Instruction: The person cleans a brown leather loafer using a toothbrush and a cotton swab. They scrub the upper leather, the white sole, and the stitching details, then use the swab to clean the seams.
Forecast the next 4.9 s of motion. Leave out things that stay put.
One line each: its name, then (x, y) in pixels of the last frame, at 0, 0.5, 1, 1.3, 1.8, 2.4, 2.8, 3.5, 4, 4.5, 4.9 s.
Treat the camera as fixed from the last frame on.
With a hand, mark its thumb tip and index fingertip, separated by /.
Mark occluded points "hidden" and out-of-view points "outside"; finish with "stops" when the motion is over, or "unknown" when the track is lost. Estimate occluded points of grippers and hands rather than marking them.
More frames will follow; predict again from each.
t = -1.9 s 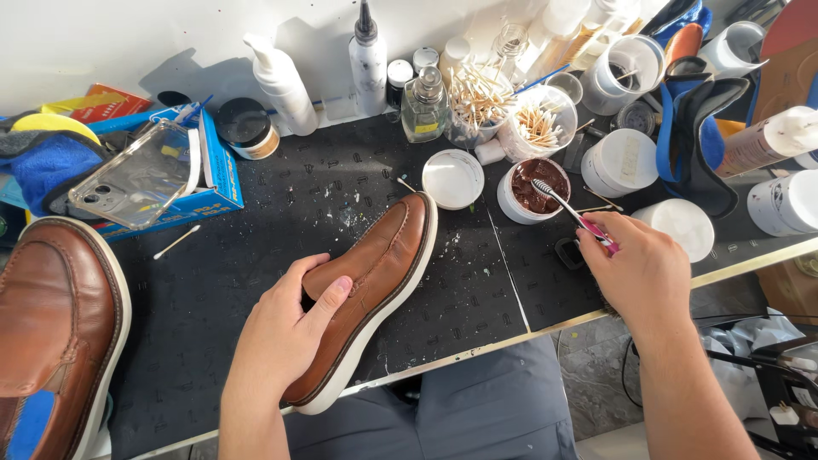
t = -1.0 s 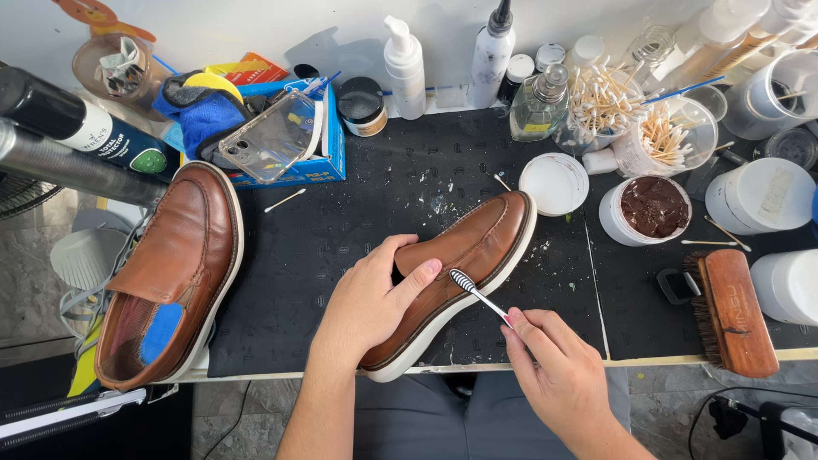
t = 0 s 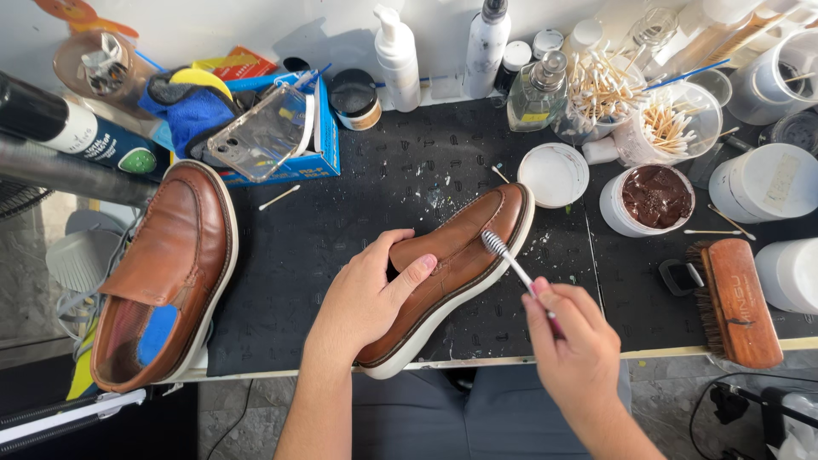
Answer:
brown leather loafer with white sole: (445, 276) (456, 275) (462, 275) (445, 275) (447, 276) (441, 275) (442, 277) (447, 310) (477, 281) (491, 249) (496, 245)
pink and white toothbrush: (527, 282) (516, 289) (505, 297) (500, 307) (509, 295) (511, 296) (513, 285) (582, 344) (566, 228) (525, 322) (503, 335)
left hand: (433, 259)/(408, 239) (446, 269)/(411, 245) (453, 271)/(413, 246) (428, 258)/(405, 242) (433, 259)/(407, 241) (425, 254)/(407, 243) (427, 255)/(407, 244) (427, 343)/(426, 323) (463, 403)/(433, 348) (475, 341)/(450, 281) (439, 302)/(447, 268)
right hand: (522, 307)/(529, 299) (516, 327)/(527, 295) (501, 334)/(502, 322) (495, 334)/(499, 313) (502, 324)/(505, 312) (503, 326)/(508, 306) (504, 316)/(507, 287) (576, 353)/(577, 333) (558, 238)/(559, 224) (525, 343)/(522, 316) (509, 352)/(503, 333)

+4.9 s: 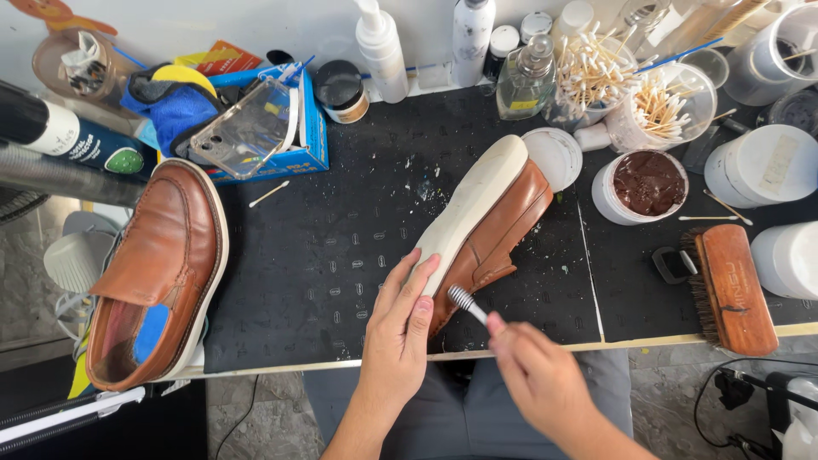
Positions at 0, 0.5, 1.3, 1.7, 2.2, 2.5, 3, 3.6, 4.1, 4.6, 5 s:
brown leather loafer with white sole: (483, 235) (481, 235) (482, 239) (453, 258) (457, 262) (459, 258) (460, 255) (463, 255) (465, 251) stops
pink and white toothbrush: (495, 325) (523, 297) (524, 317) (509, 360) (469, 343) (482, 329) (477, 331) (476, 338) (526, 309) (514, 300) (474, 337)
left hand: (426, 294)/(434, 259) (427, 298)/(435, 263) (415, 290)/(426, 257) (377, 288)/(397, 267) (394, 298)/(416, 271) (397, 297)/(416, 268) (403, 297)/(419, 266) stops
right hand: (501, 341)/(495, 323) (520, 325)/(519, 299) (524, 334)/(524, 308) (499, 354)/(492, 316) (465, 346)/(447, 292) (474, 332)/(460, 284) (472, 335)/(461, 283) (468, 341)/(451, 295) (522, 319)/(527, 291) (517, 324)/(515, 303) (486, 338)/(486, 324)

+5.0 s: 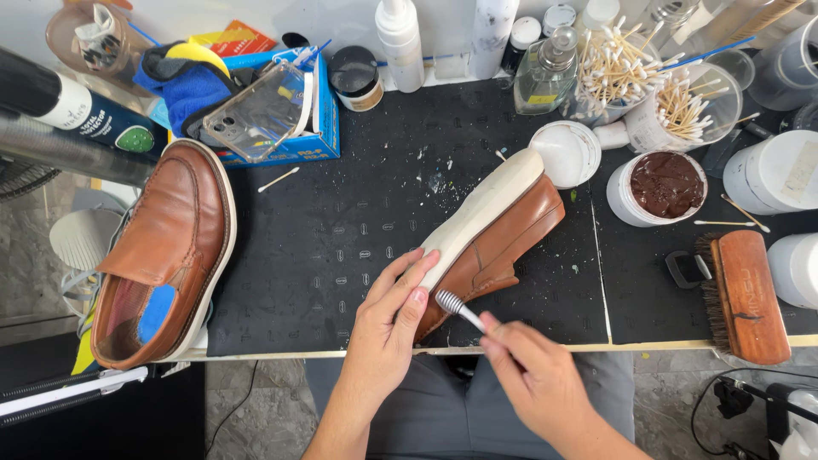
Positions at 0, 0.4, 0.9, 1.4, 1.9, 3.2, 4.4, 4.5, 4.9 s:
pink and white toothbrush: (486, 330) (494, 323) (715, 225) (710, 217) (710, 222) (531, 282) (537, 267) (527, 269) (498, 306)
left hand: (422, 289)/(435, 256) (428, 302)/(441, 268) (439, 303)/(442, 260) (440, 303)/(447, 254) (443, 299)/(449, 250) (443, 283)/(448, 237) (440, 280)/(449, 233) (439, 279)/(448, 232) (436, 275)/(447, 231)
right hand: (498, 331)/(499, 317) (502, 332)/(495, 306) (714, 240)/(722, 217) (706, 232)/(715, 214) (710, 235)/(715, 225) (539, 300)/(531, 272) (538, 294)/(533, 265) (535, 293)/(529, 265) (510, 310)/(501, 283)

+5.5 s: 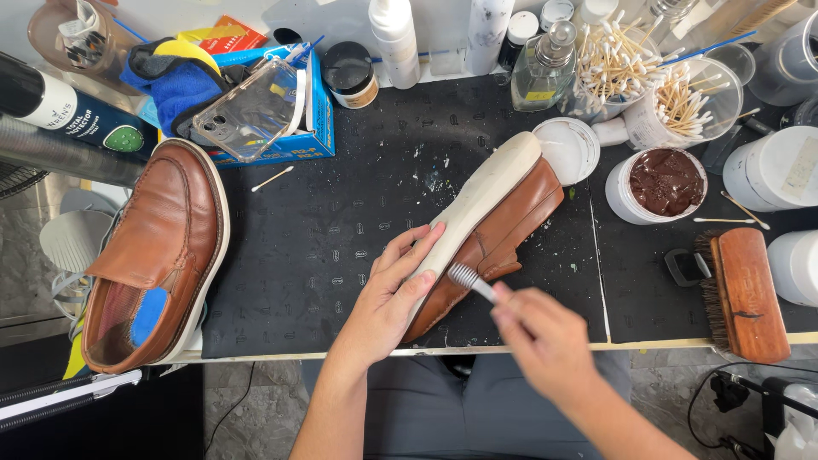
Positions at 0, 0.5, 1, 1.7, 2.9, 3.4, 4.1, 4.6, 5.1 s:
brown leather loafer with white sole: (481, 235) (481, 234) (478, 236) (476, 236) (463, 232) (460, 232) (473, 237) (478, 235) (479, 225)
pink and white toothbrush: (498, 300) (540, 247) (492, 301) (471, 330) (474, 313) (493, 284) (480, 320) (509, 290) (564, 227)
left hand: (431, 275)/(441, 231) (433, 275)/(443, 231) (432, 272)/(442, 230) (427, 267)/(438, 228) (420, 256)/(428, 221) (420, 255)/(430, 222) (427, 266)/(434, 228) (437, 279)/(439, 234) (443, 282)/(443, 236)
right hand: (502, 313)/(499, 287) (541, 274)/(538, 254) (498, 308)/(496, 289) (483, 327)/(481, 318) (480, 319)/(474, 304) (494, 299)/(491, 293) (485, 328)/(481, 308) (512, 308)/(511, 284) (556, 254)/(556, 236)

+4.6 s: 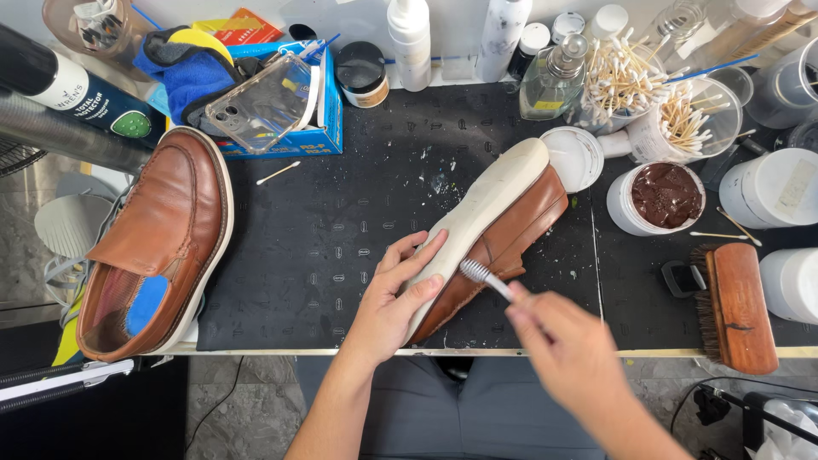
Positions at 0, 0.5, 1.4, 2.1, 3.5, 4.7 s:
brown leather loafer with white sole: (483, 240) (484, 231) (476, 231) (468, 212) (489, 232) (493, 232)
pink and white toothbrush: (511, 296) (567, 233) (492, 291) (430, 325) (476, 334) (548, 270)
left hand: (441, 283)/(444, 238) (446, 286)/(447, 240) (427, 247)/(433, 217) (412, 210)/(445, 212) (437, 272)/(436, 232) (444, 276)/(441, 239)
right hand: (514, 314)/(512, 291) (558, 262)/(558, 244) (496, 307)/(493, 288) (456, 324)/(448, 306) (480, 330)/(483, 310) (545, 286)/(551, 279)

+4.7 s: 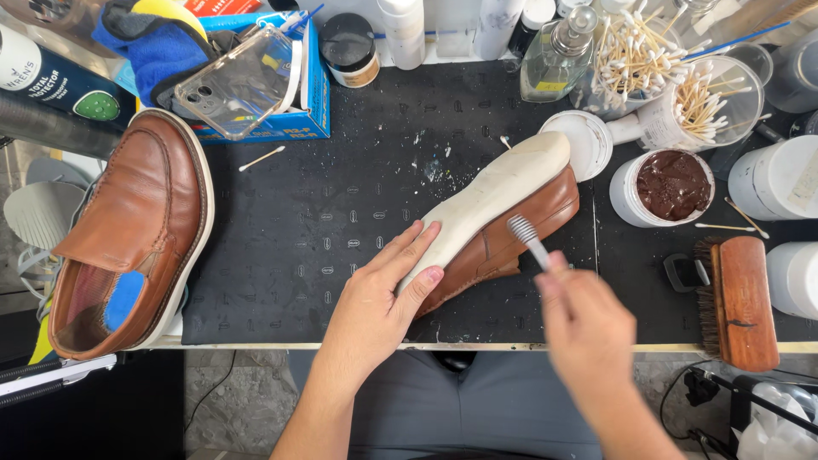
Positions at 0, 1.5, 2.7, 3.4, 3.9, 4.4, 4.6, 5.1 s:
brown leather loafer with white sole: (489, 224) (421, 240) (408, 264) (421, 248) (434, 257) (422, 245) (417, 253) (423, 246)
pink and white toothbrush: (547, 264) (525, 328) (560, 291) (593, 264) (587, 287) stops
wooden cotton swab: hidden hidden hidden hidden (730, 86) (754, 94) (709, 162) (486, 277)
left hand: (437, 271)/(434, 231) (411, 333)/(361, 230) (391, 299)/(377, 213) (412, 272)/(425, 242) (459, 296)/(481, 253) (439, 271)/(456, 235) (417, 256)/(436, 233) (428, 257)/(434, 226)
right hand: (543, 280)/(549, 273) (490, 346)/(492, 328) (557, 302)/(549, 267) (594, 285)/(594, 261) (744, 115)/(753, 96) (788, 114)/(794, 106) (751, 200)/(757, 189) (492, 284)/(491, 273)

